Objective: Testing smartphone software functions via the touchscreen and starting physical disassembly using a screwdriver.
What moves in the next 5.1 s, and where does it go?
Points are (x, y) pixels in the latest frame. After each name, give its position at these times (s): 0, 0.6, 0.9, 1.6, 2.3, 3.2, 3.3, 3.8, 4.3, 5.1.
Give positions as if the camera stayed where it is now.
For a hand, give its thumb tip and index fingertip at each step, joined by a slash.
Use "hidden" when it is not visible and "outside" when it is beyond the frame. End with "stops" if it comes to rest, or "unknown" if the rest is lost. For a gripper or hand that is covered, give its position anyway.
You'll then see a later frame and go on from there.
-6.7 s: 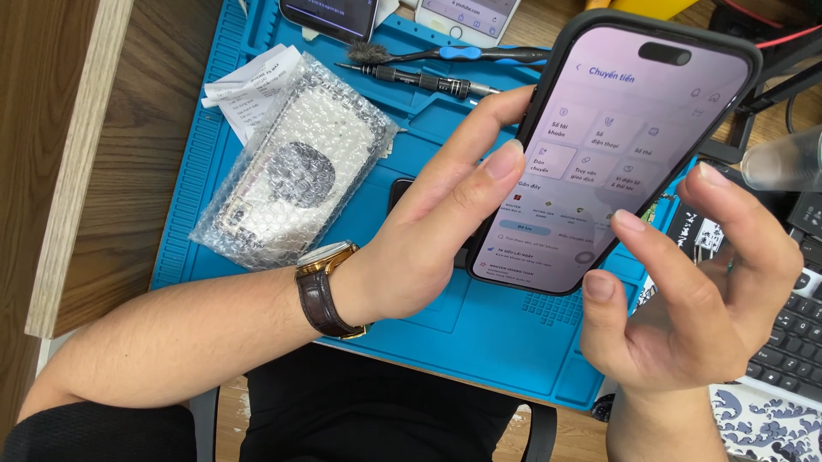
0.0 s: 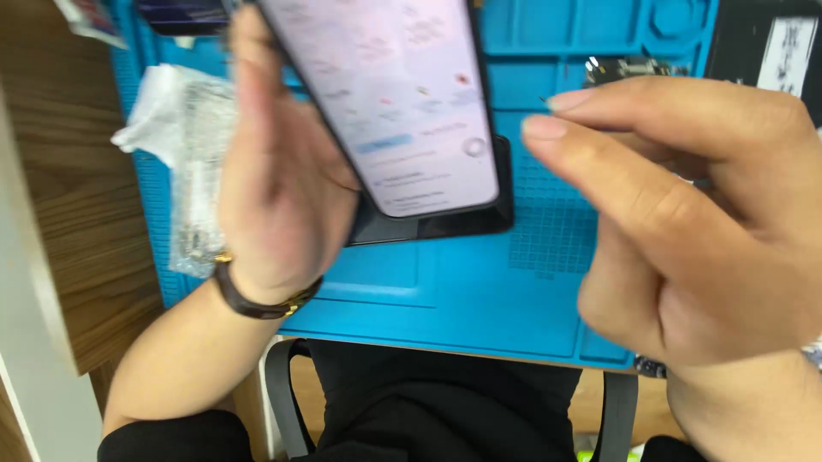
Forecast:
smartphone in dark case: (392, 90) (266, 49) (280, 50) (328, 43) (297, 64) (317, 63) (313, 59) (311, 59) (311, 61) (306, 67)
left hand: (245, 81)/outside (161, 93)/outside (156, 97)/outside (153, 85)/outside (134, 115)/(236, 10) (138, 113)/(244, 14) (136, 110)/(242, 11) (117, 115)/(236, 4) (116, 125)/(232, 15) (114, 121)/(230, 12)
right hand: (767, 113)/(707, 82) (419, 194)/(416, 135) (430, 195)/(432, 136) (400, 219)/(386, 185) (378, 243)/(370, 176) (384, 255)/(368, 185) (380, 258)/(366, 198) (391, 252)/(389, 150) (388, 256)/(390, 152) (389, 258)/(375, 186)

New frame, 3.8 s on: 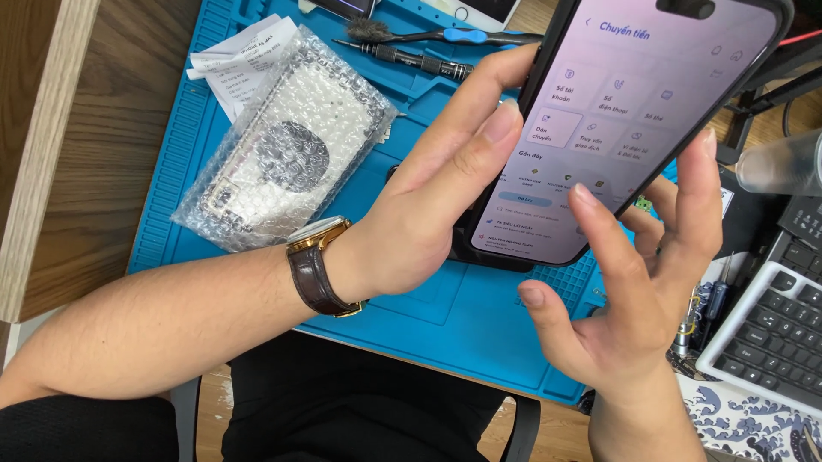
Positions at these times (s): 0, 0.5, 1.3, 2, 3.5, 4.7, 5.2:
smartphone in dark case: (616, 126) (619, 128) (617, 131) (617, 136) (616, 135) (635, 138) (665, 170)
left hand: (505, 114)/(570, 52) (510, 124)/(569, 61) (509, 120)/(568, 58) (513, 123)/(572, 60) (507, 122)/(568, 59) (517, 127)/(580, 56) (571, 181)/(603, 88)
right hand: (539, 279)/(573, 198) (534, 281)/(575, 200) (540, 284)/(556, 224) (537, 291)/(550, 218) (544, 277)/(581, 207) (582, 279)/(599, 226) (689, 296)/(747, 159)

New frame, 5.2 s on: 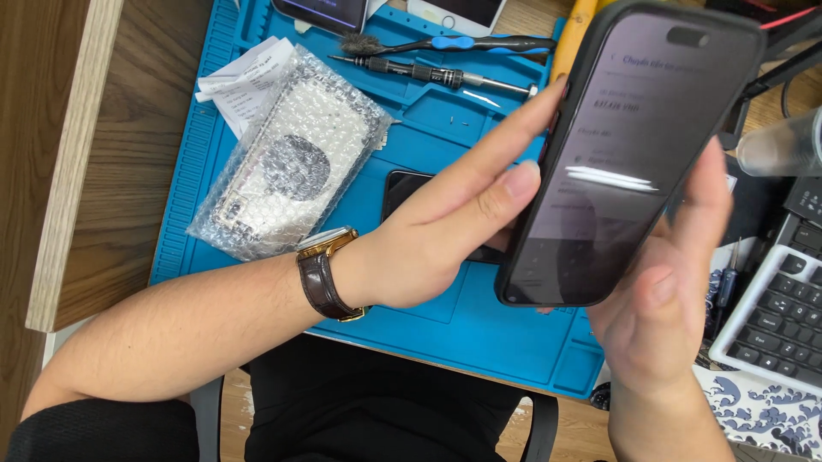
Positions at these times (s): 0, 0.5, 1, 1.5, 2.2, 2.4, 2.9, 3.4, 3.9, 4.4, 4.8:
smartphone in dark case: (623, 157) (653, 163) (648, 164) (642, 162) (646, 163) (649, 162) (655, 183) (628, 166) stops
left hand: (528, 172)/(562, 84) (574, 251)/(581, 72) (565, 236)/(580, 68) (563, 246)/(578, 67) (556, 239)/(576, 72) (560, 237)/(574, 76) (568, 271)/(601, 111) (549, 223)/(566, 82) (529, 172)/(571, 72) (535, 171)/(564, 62) (536, 173)/(565, 65)
right hand: (655, 275)/(707, 141) (599, 272)/(708, 137) (625, 272)/(708, 137) (570, 277)/(709, 144) (552, 275)/(718, 154) (564, 281)/(716, 159) (631, 245)/(695, 155) (603, 263)/(733, 145) (557, 280)/(727, 159) (586, 271)/(741, 151) (565, 279)/(739, 152)

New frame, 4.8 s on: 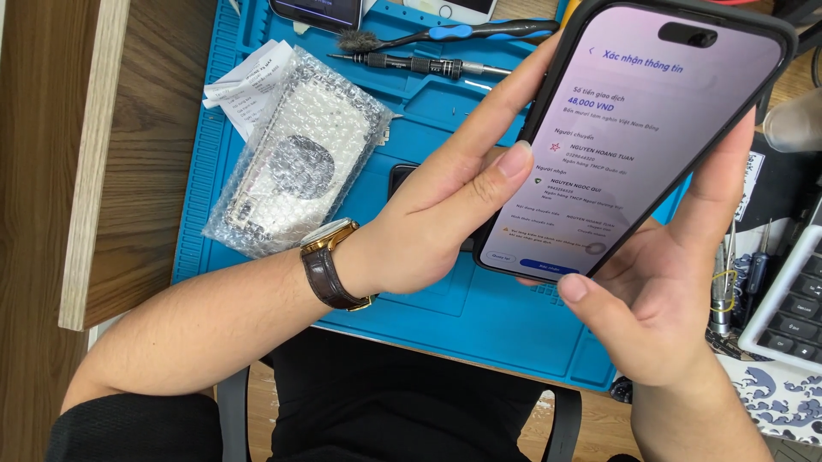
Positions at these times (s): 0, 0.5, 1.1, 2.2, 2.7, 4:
smartphone in dark case: (622, 141) (630, 138) (672, 147) (660, 146) (643, 144) (624, 126)
left hand: (519, 158)/(549, 45) (545, 185)/(558, 27) (554, 243)/(564, 45) (573, 252)/(577, 30) (565, 246)/(573, 28) (552, 229)/(519, 5)
right hand: (562, 268)/(748, 125) (587, 255)/(746, 109) (599, 249)/(790, 123) (587, 271)/(780, 124) (559, 279)/(768, 127) (600, 251)/(732, 117)

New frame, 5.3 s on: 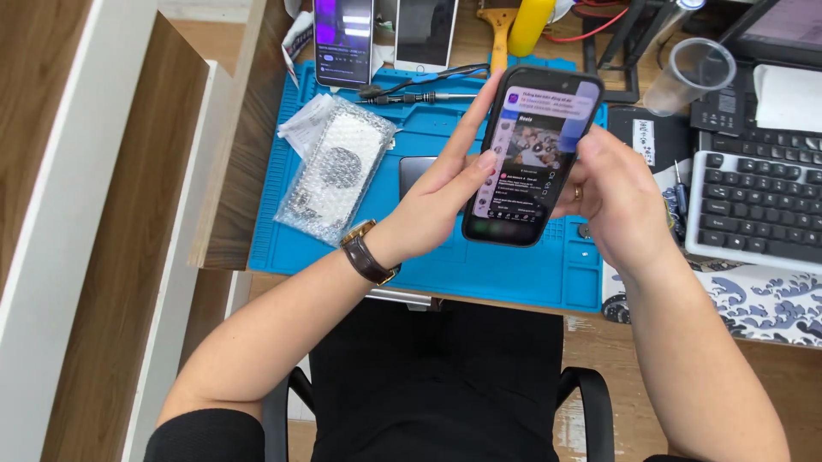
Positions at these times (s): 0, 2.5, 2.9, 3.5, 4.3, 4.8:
dark blue caseless smartphone: hidden (459, 153) (491, 167) (485, 250) (481, 231) (458, 222)
gray metal precision screwdriver: (654, 195) (654, 195) (654, 195) (649, 176) (733, 161) (653, 205)
left hand: (492, 154)/(496, 79) (449, 199)/(469, 140) (472, 202)/(495, 130) (497, 285)/(465, 197) (496, 288)/(464, 196) (500, 295)/(470, 210)

